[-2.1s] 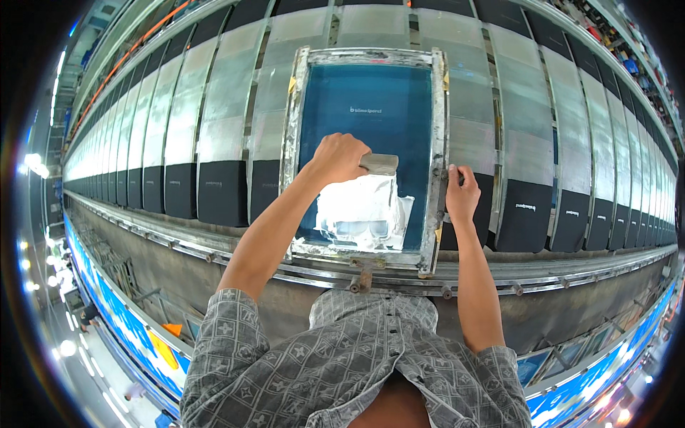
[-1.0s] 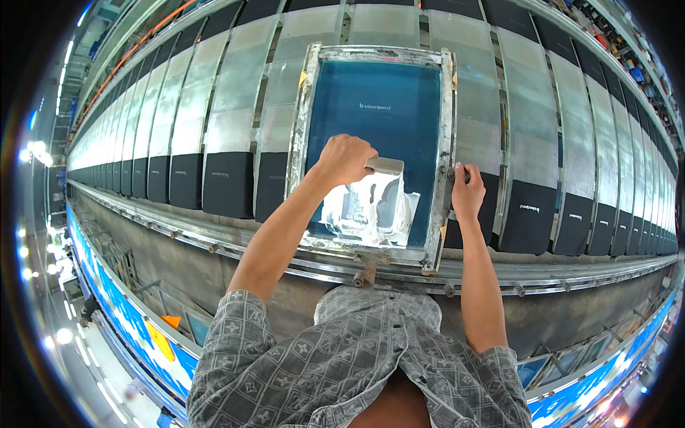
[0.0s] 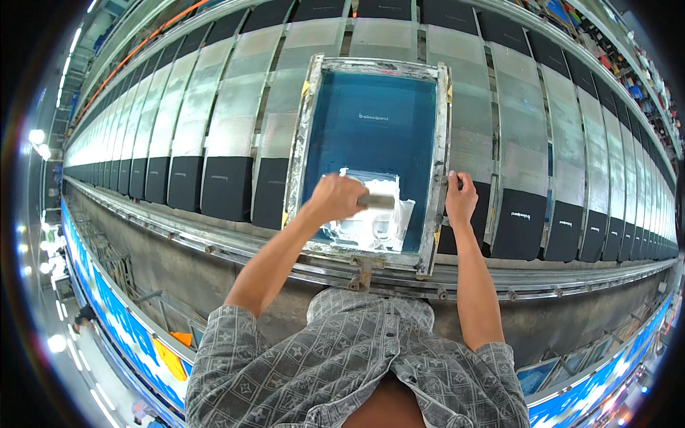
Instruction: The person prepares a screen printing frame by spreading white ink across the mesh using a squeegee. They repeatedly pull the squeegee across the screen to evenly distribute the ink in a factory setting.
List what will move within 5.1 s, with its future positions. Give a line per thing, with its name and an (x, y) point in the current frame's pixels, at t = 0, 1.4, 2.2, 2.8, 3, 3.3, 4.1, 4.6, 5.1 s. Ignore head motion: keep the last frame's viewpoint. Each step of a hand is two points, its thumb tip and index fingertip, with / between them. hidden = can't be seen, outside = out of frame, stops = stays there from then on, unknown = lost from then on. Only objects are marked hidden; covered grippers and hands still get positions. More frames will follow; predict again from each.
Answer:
ink-stained squeegee: (374, 201) (380, 180) (295, 218) (296, 198) (300, 158) (292, 218) (232, 210) (237, 158) (237, 159)
metal screen printing frame with blue mesh: (369, 162) (371, 163) (300, 158) (299, 155) (298, 156) (301, 156) (243, 150) stops
left hand: (364, 208)/(362, 197) (363, 185)/(366, 182) (286, 221)/(284, 215) (285, 197)/(283, 192) (287, 166)/(286, 161) (281, 213)/(279, 212) (223, 213)/(227, 206) (230, 167)/(230, 159) (226, 167)/(227, 162)
right hand: (453, 172)/(455, 178) (454, 174)/(455, 181) (376, 166)/(381, 173) (374, 164)/(379, 171) (374, 161)/(379, 166) (376, 162)/(381, 168) (302, 154)/(308, 159) stops

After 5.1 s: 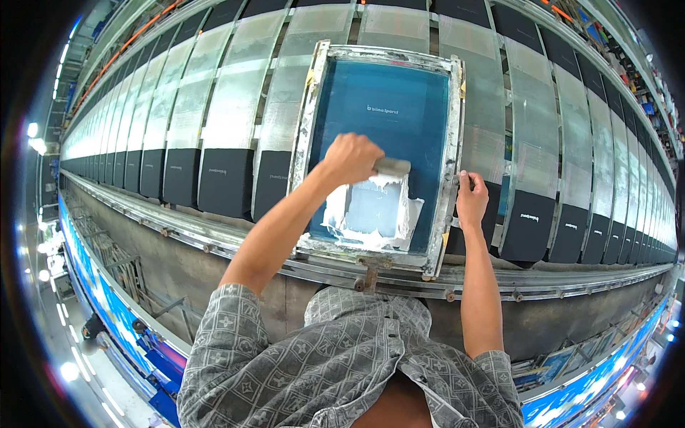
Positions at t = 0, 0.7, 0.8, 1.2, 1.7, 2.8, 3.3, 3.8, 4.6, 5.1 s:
ink-stained squeegee: (390, 167) (386, 187) (377, 222) (291, 213) (292, 154) (299, 158) (234, 204) (223, 186) (239, 155) (235, 154)
metal screen printing frame with blue mesh: (379, 156) (377, 157) (377, 158) (298, 142) (296, 145) (299, 148) (243, 135) (234, 137) (239, 141) (239, 142)
left hand: (371, 174)/(371, 168) (370, 191)/(377, 186) (361, 224)/(374, 217) (275, 218)/(280, 211) (282, 166)/(278, 156) (286, 164)/(287, 161) (222, 209)/(229, 199) (216, 193)/(213, 185) (229, 161)/(225, 157) (228, 159)/(229, 153)
right hand: (463, 172)/(463, 178) (464, 172)/(463, 177) (466, 169)/(466, 175) (378, 155)/(384, 158) (370, 155)/(375, 160) (377, 156)/(382, 162) (305, 146)/(311, 149) (286, 144)/(293, 147) (294, 146)/(302, 153) (296, 144)/(304, 150)

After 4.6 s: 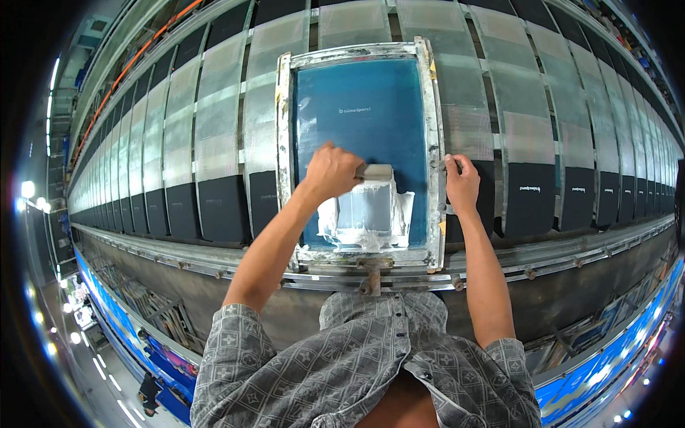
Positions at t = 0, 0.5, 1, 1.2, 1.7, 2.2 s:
ink-stained squeegee: (374, 172) (370, 172) (305, 233) (289, 233) (290, 173) (292, 176)
metal screen printing frame with blue mesh: (360, 155) (359, 156) (298, 157) (281, 160) (287, 163) (290, 163)
left hand: (358, 181)/(353, 177) (359, 179)/(359, 172) (291, 239)/(296, 230) (277, 238)/(278, 231) (279, 188)/(275, 180) (277, 178)/(277, 176)
right hand: (447, 157)/(450, 162) (448, 154)/(451, 159) (385, 157)/(389, 160) (362, 156)/(368, 158) (363, 158)/(369, 163) (365, 158)/(372, 163)

